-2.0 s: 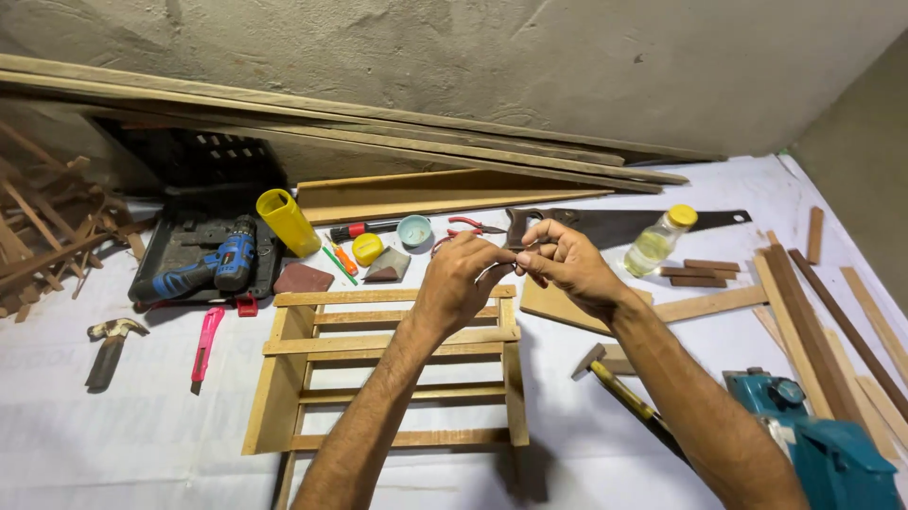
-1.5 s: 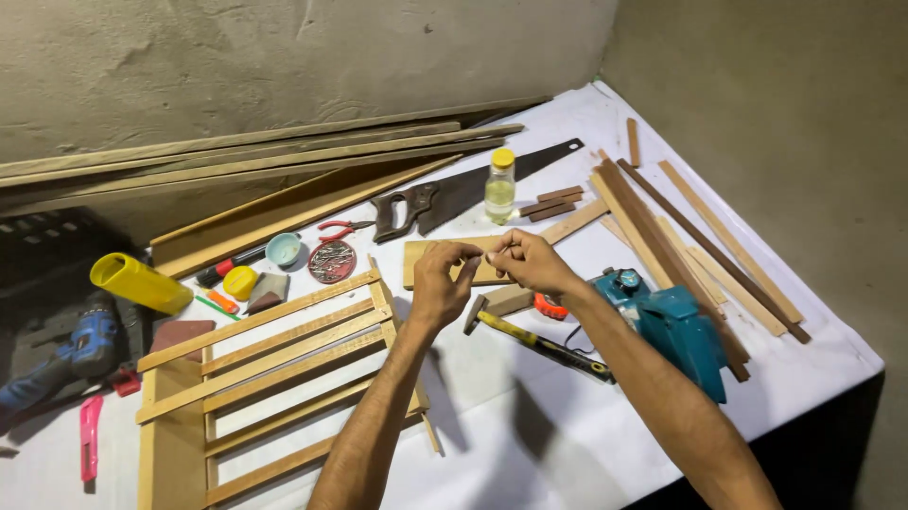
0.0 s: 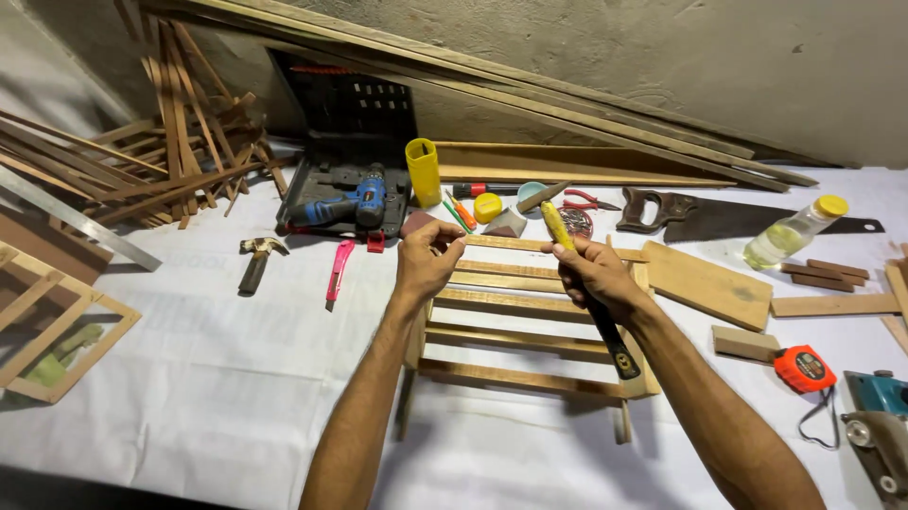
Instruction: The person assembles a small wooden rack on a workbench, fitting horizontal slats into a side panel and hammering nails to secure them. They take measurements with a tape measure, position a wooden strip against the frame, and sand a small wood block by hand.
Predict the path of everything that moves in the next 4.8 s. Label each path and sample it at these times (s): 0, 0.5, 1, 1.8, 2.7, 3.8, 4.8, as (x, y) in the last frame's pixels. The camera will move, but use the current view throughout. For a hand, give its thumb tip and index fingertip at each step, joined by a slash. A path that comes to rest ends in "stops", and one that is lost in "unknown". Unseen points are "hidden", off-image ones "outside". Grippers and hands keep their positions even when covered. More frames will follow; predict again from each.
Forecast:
yellow and black handled hammer: (582, 276) (491, 259) (495, 265) (498, 267) (459, 261) (459, 236) (471, 263)
small metal nail: (463, 238) (424, 235) (430, 244) (430, 243) (429, 243) hidden hidden
left hand: (463, 239)/(463, 231) (420, 236)/(419, 234) (428, 243)/(430, 240) (429, 244)/(430, 241) (425, 242)/(429, 239) (426, 248)/(426, 236) (427, 252)/(428, 240)
right hand: (559, 248)/(545, 253) (473, 249)/(474, 256) (472, 263)/(481, 261) (475, 263)/(483, 251) (457, 267)/(440, 229) (458, 243)/(445, 200) (456, 251)/(462, 220)

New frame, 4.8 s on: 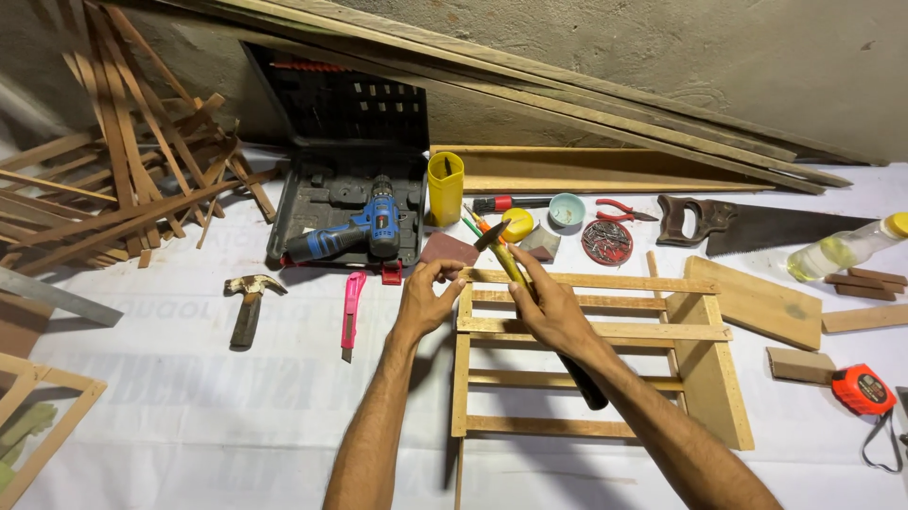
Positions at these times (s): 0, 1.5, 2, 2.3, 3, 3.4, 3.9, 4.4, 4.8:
yellow and black handled hammer: (535, 305) (807, 356) (822, 424) (816, 445) stops
orange tape measure: (861, 390) (861, 390) (861, 390) (838, 388) (850, 326) (675, 318) (482, 352) (482, 376) (616, 367)
left hand: (463, 283)/(461, 267) (748, 296)/(762, 276) (773, 370)/(761, 360) (748, 371)/(744, 361) (824, 322)/(814, 309) (641, 309)/(643, 291) (468, 283)/(470, 294) (472, 276)/(464, 279) (626, 285)/(617, 269)
right hand: (512, 289)/(513, 248) (784, 335)/(776, 326) (809, 406)/(807, 398) (822, 395)/(837, 376) (835, 343)/(866, 297) (692, 356)/(661, 285) (479, 338)/(470, 342) (488, 340)/(461, 368) (640, 329)/(599, 351)

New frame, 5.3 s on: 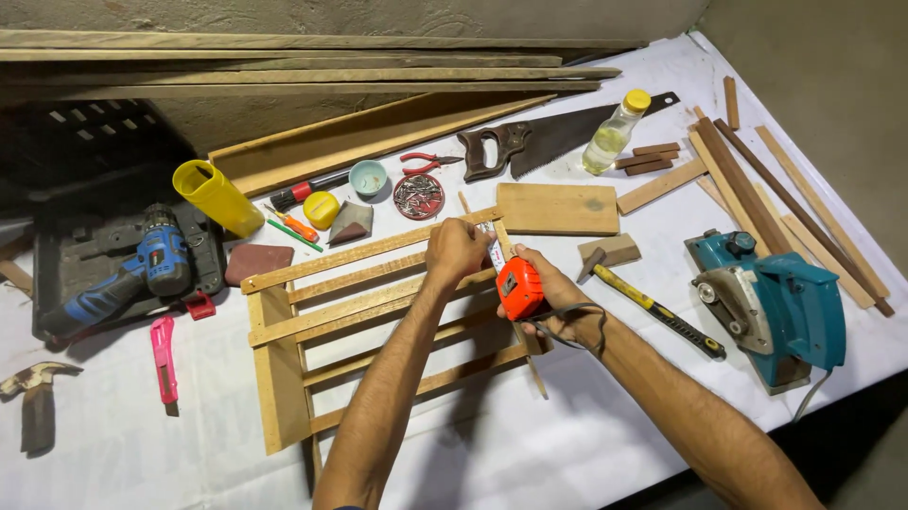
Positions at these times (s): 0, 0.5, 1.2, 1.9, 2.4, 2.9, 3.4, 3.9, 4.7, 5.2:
orange tape measure: (519, 288) (476, 269) (240, 266) (229, 281) (241, 286) (243, 286) (238, 287) (229, 318) (505, 257) (610, 244)
light wooden slat: (380, 297) (380, 297) (380, 297) (380, 297) (377, 327) (385, 323) (369, 310) stops
left hand: (493, 234)/(484, 251) (388, 242)/(376, 239) (234, 346)/(237, 346) (256, 368)/(259, 371) (270, 387)/(256, 371) (273, 378)/(260, 367) (260, 372)/(251, 366) (222, 319)/(204, 309) (474, 235)/(485, 230) (598, 236)/(591, 231)
right hand: (519, 245)/(500, 285) (463, 261)/(448, 261) (281, 293)/(235, 280) (266, 305)/(229, 285) (281, 305)/(234, 307) (287, 305)/(238, 306) (280, 307)/(230, 309) (248, 348)/(209, 297) (483, 283)/(498, 220) (601, 267)/(609, 219)

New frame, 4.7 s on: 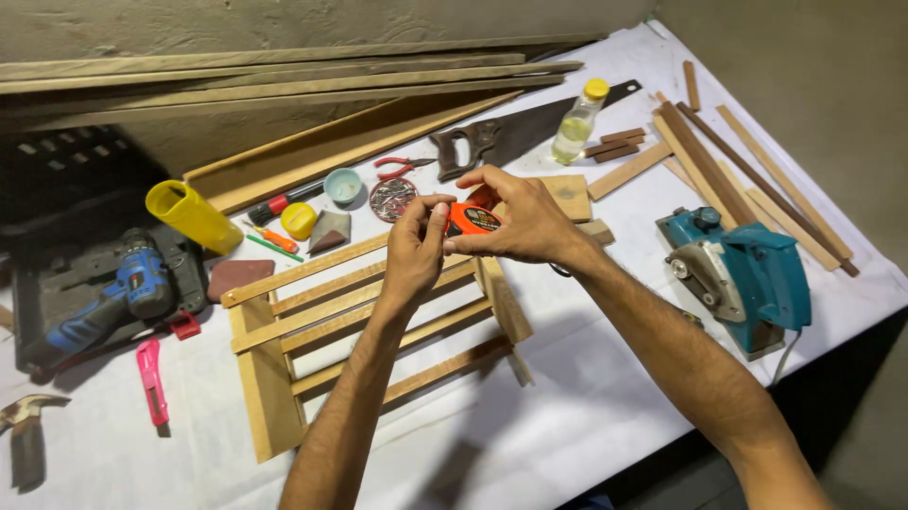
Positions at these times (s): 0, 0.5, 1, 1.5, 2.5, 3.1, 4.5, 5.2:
yellow and black handled hammer: (603, 288) (603, 288) (603, 288) (603, 288) (603, 288) (603, 288) (603, 288) (546, 217)
orange tape measure: (472, 222) (570, 218) (588, 242) (589, 234) (597, 222) stops
small metal nail: hidden hidden hidden hidden hidden hidden (545, 206) (445, 206)
left hand: (443, 205)/(454, 202) (569, 208)/(563, 205) (587, 248)/(581, 234) (579, 221)/(576, 209) (349, 165)/(344, 166) (352, 177)/(346, 177) (545, 208)/(534, 196) (445, 210)/(441, 201)
right hand: (452, 246)/(463, 188) (572, 235)/(577, 190) (593, 251)/(593, 221) (581, 237)/(586, 208) (399, 190)/(398, 187) (386, 207)/(392, 203) (564, 260)/(566, 248) (524, 205)/(501, 183)

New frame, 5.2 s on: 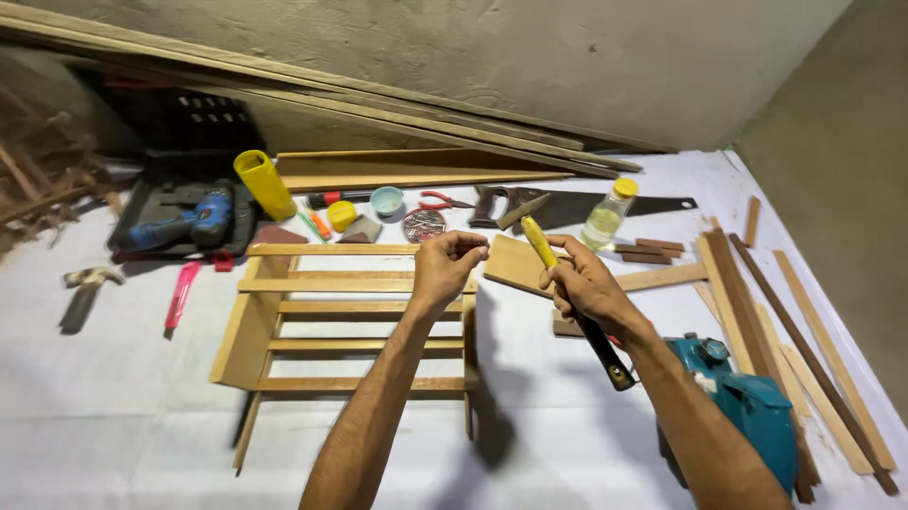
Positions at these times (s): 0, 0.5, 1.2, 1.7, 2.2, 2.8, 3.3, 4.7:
yellow and black handled hammer: (566, 288) (421, 276) (371, 297) (379, 299) (381, 298) (382, 298) (359, 294) (355, 286)
small metal nail: (485, 246) (271, 260) (254, 267) (263, 271) (264, 273) (262, 273) (261, 275) hidden
left hand: (484, 250)/(483, 241) (270, 264)/(273, 255) (250, 268)/(252, 264) (260, 274)/(266, 271) (261, 273)/(267, 273) (259, 273)/(263, 271) (259, 276)/(261, 273) (257, 286)/(261, 274)
right hand: (553, 270)/(541, 244) (379, 264)/(361, 243) (288, 279)/(299, 274) (293, 282)/(302, 274) (295, 282)/(304, 275) (295, 283)/(305, 276) (275, 279)/(267, 247) (266, 275)/(232, 231)

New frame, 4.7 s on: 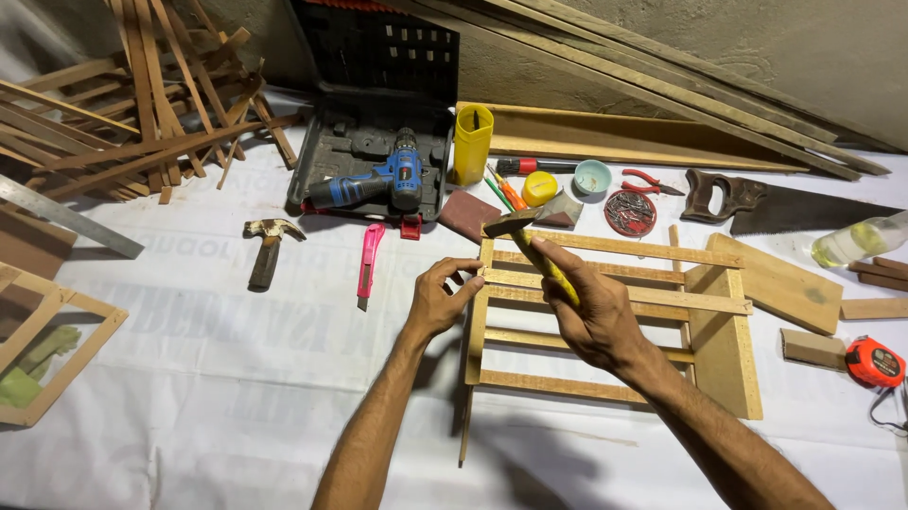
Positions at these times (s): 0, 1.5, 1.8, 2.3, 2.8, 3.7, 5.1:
yellow and black handled hammer: (566, 288) (546, 310) (569, 298) (590, 311) (735, 344) (809, 415) (777, 396)
small sanding block: (813, 348) (813, 348) (813, 348) (813, 348) (813, 348) (782, 349) (674, 287)
left hand: (482, 281)/(481, 266) (482, 282)/(479, 269) (482, 283)/(480, 269) (486, 281)/(484, 263) (632, 270)/(630, 251) (840, 361)/(827, 333) (717, 311)/(732, 302)
right hand: (556, 292)/(541, 240) (537, 311)/(524, 266) (547, 295)/(543, 247) (566, 291)/(567, 254) (668, 315)/(677, 282) (761, 370)/(771, 364) (768, 330)/(760, 308)

